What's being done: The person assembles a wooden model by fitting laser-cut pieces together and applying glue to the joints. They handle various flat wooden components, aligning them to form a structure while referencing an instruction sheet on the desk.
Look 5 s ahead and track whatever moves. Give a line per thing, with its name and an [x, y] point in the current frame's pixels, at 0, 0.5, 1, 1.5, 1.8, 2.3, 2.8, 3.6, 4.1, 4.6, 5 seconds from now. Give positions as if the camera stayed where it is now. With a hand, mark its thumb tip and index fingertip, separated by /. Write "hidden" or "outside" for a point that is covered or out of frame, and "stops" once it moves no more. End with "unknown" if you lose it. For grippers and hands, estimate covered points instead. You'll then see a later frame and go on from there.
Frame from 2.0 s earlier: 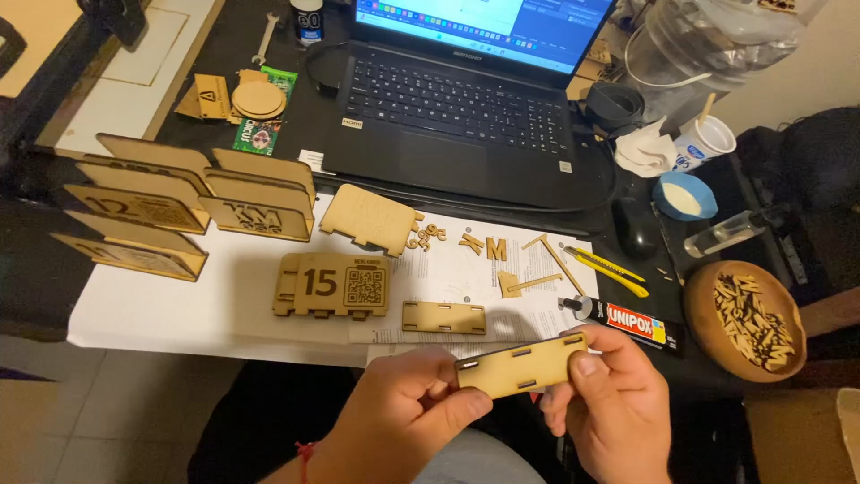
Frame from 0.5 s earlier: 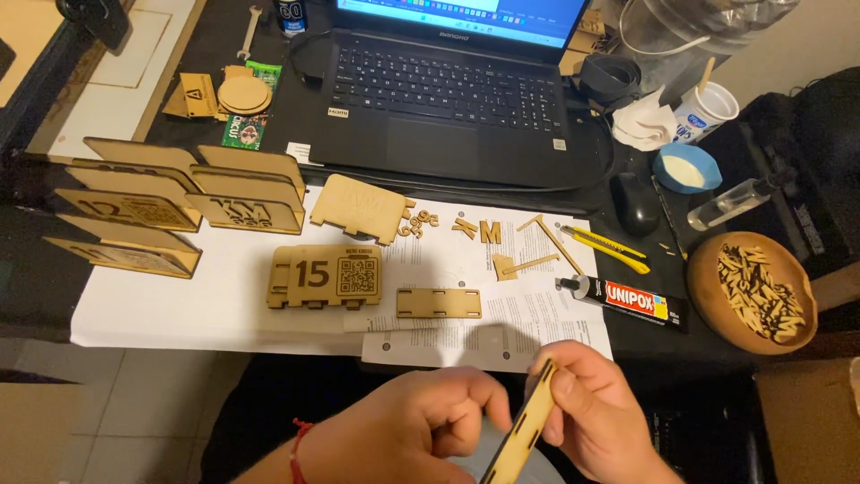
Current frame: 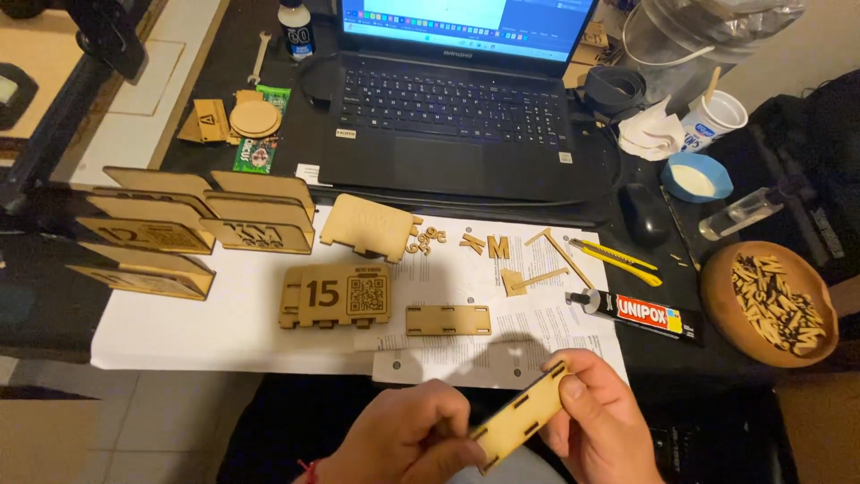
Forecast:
slotted wooden strip: [520, 418] [473, 337] [490, 343] [497, 347] [485, 327] [452, 282] stops
left hand: [484, 449]/[446, 441] [424, 339]/[420, 361] [424, 343]/[426, 334] [455, 367]/[446, 314] [449, 345]/[441, 295] [429, 371]/[422, 347] [420, 384]/[403, 338] [413, 339]/[473, 342] [472, 335]/[528, 342] [457, 406]/[462, 382] [339, 336]/[321, 257]
right hand: [570, 383]/[546, 365] [523, 332]/[504, 315] [552, 345]/[542, 337] [556, 343]/[551, 339] [528, 324]/[517, 307] [485, 274]/[472, 265] [495, 341]/[493, 307] [478, 394]/[476, 401] [536, 382]/[545, 401] unknown

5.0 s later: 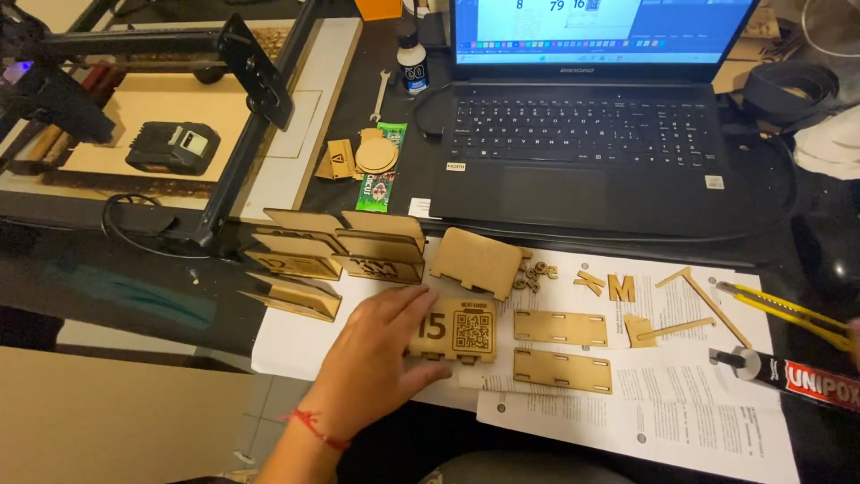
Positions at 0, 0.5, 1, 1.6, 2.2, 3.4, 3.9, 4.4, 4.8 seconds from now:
wooden plate with 15 and QR code: [451, 328] [430, 339] [414, 381] [482, 257] stops
slotted wooden strip: hidden hidden [430, 325] [446, 329] [462, 343] [448, 358] [448, 358] [457, 351] [456, 349]
left hand: [447, 373]/[433, 295] [420, 382]/[403, 301] [414, 432]/[374, 353] [422, 346]/[429, 306] [428, 349]/[432, 315] [424, 379]/[437, 395] [426, 380]/[441, 378] [436, 369]/[448, 365] [430, 361]/[433, 372]

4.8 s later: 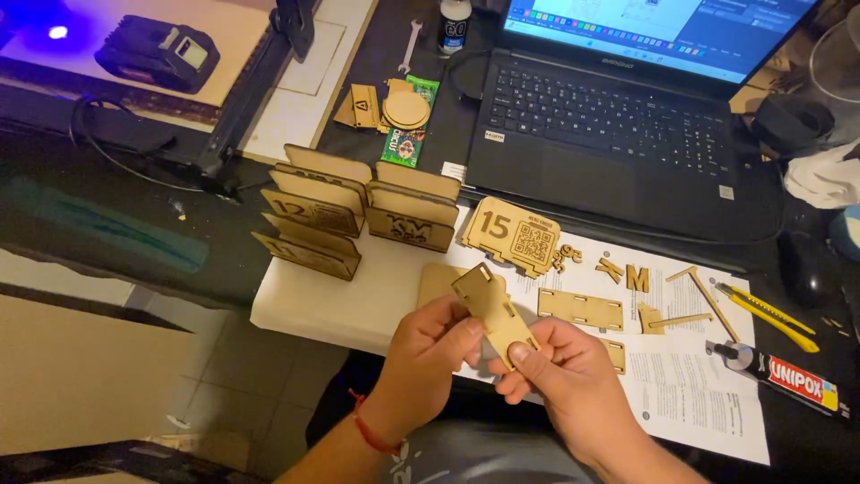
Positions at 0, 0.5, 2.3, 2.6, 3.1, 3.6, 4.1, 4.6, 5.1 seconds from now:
slotted wooden strip: [497, 317] [497, 324] outside [572, 332] [582, 311] [560, 305] [455, 302] [459, 296] [464, 288]
blank wooden plate with tabs: [447, 288] [447, 288] [447, 288] [447, 288] [474, 296] [440, 324] [413, 371] [434, 353] [420, 356]
left hand: [476, 326]/[478, 338] [471, 328]/[478, 337] [446, 327]/[446, 310] [417, 323]/[417, 296] [448, 331]/[472, 267] [421, 366]/[437, 291] [396, 411]/[412, 342] [410, 389]/[435, 325] [399, 393]/[416, 331]
right hand: [513, 348]/[517, 357] [515, 352]/[517, 356] outside [621, 352]/[610, 336] [621, 337]/[611, 322] [602, 324]/[590, 317] [495, 308]/[479, 298] [503, 309]/[497, 282] [490, 314]/[508, 304]

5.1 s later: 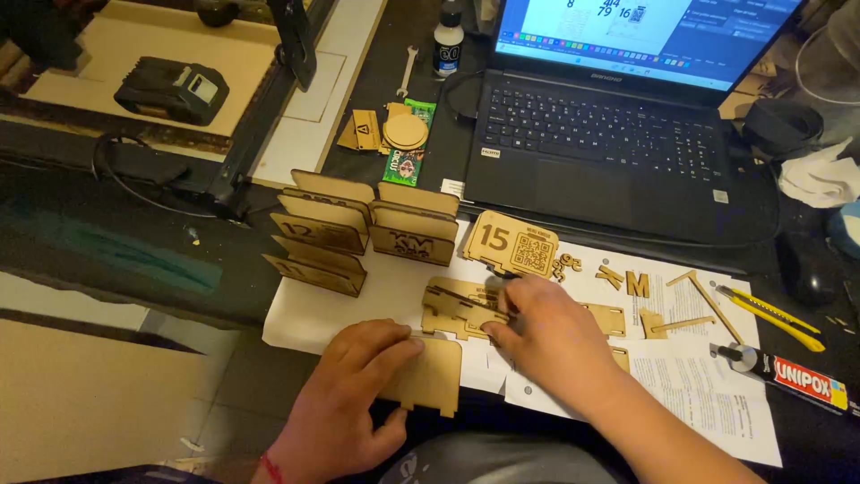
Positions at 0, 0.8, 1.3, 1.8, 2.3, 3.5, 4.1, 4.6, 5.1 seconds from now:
slotted wooden strip: [465, 305] [526, 341] [510, 338] [546, 326] [507, 334] [502, 330] [476, 328] [489, 334] [501, 330]
blank wooden plate with tabs: [423, 374] [461, 308] stops
slotted wooden strip: [465, 297] [466, 311] [466, 321] [453, 311] [442, 311] stops
left hand: [404, 411]/[419, 349] [490, 364]/[485, 305] [431, 303]/[432, 300] [415, 314]/[409, 292] [479, 357]/[472, 372] [486, 332]/[485, 348] [427, 325]/[471, 316] [466, 342]/[490, 317] [478, 342]/[483, 338]
right hand: [491, 329]/[508, 319] [550, 366]/[576, 368] [540, 380]/[543, 356] [573, 353]/[571, 339] [527, 362]/[540, 363] [520, 377]/[505, 352] [534, 332]/[515, 312] [532, 323]/[521, 293] [525, 330]/[514, 328]

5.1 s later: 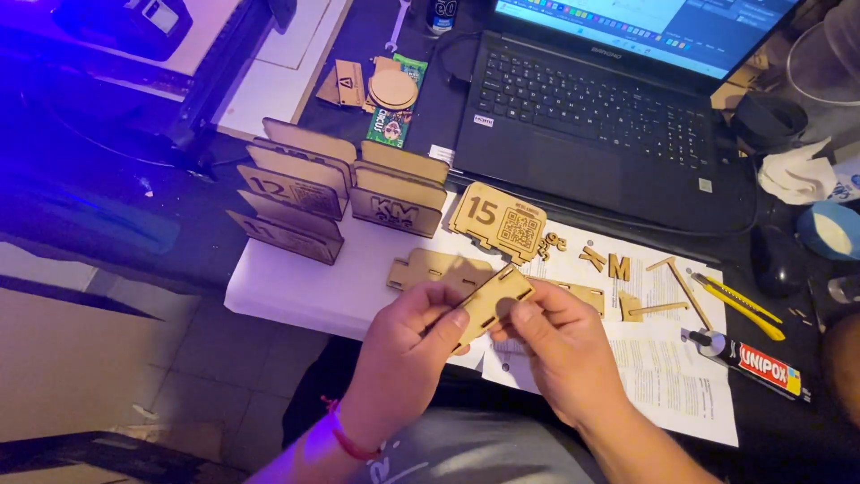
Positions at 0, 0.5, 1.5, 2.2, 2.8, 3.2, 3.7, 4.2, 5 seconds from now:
slotted wooden strip: [485, 307] [508, 340] [500, 358] [510, 360] [506, 352] [508, 338] [483, 289] [481, 298] [491, 328]
left hand: [462, 317]/[467, 313] [468, 350]/[465, 361] [469, 365]/[446, 370] [489, 359]/[491, 373] [484, 352]/[480, 362] [479, 339]/[485, 340] [466, 295]/[462, 298] [457, 294]/[473, 295] [467, 352]/[473, 346]
right hand: [510, 307]/[498, 305] [509, 340]/[508, 343] [501, 360]/[510, 372] [516, 345]/[519, 359] [512, 339]/[528, 354] [514, 328]/[525, 346] [488, 295]/[493, 302] [487, 285]/[494, 296] [500, 309]/[495, 312]

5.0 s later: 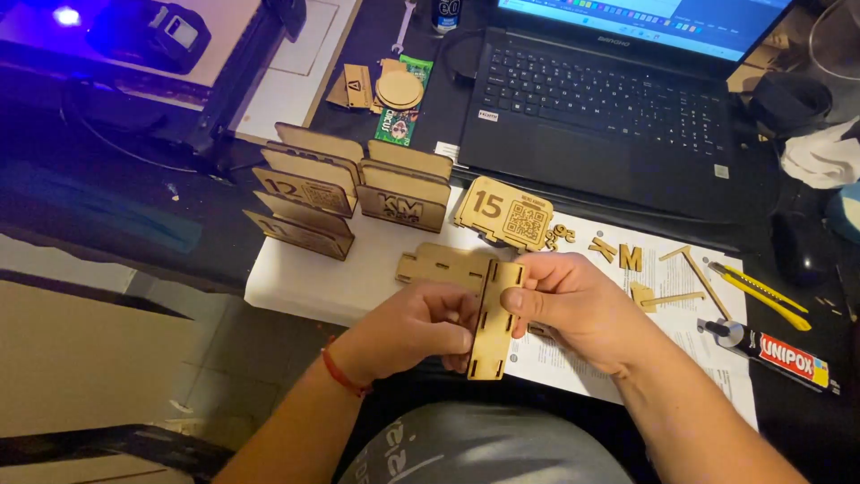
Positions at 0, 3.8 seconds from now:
slotted wooden strip: [494, 320] [437, 276]
left hand: [469, 343]/[475, 337] [500, 349]/[498, 340]
right hand: [500, 300]/[495, 303] [812, 334]/[778, 333]

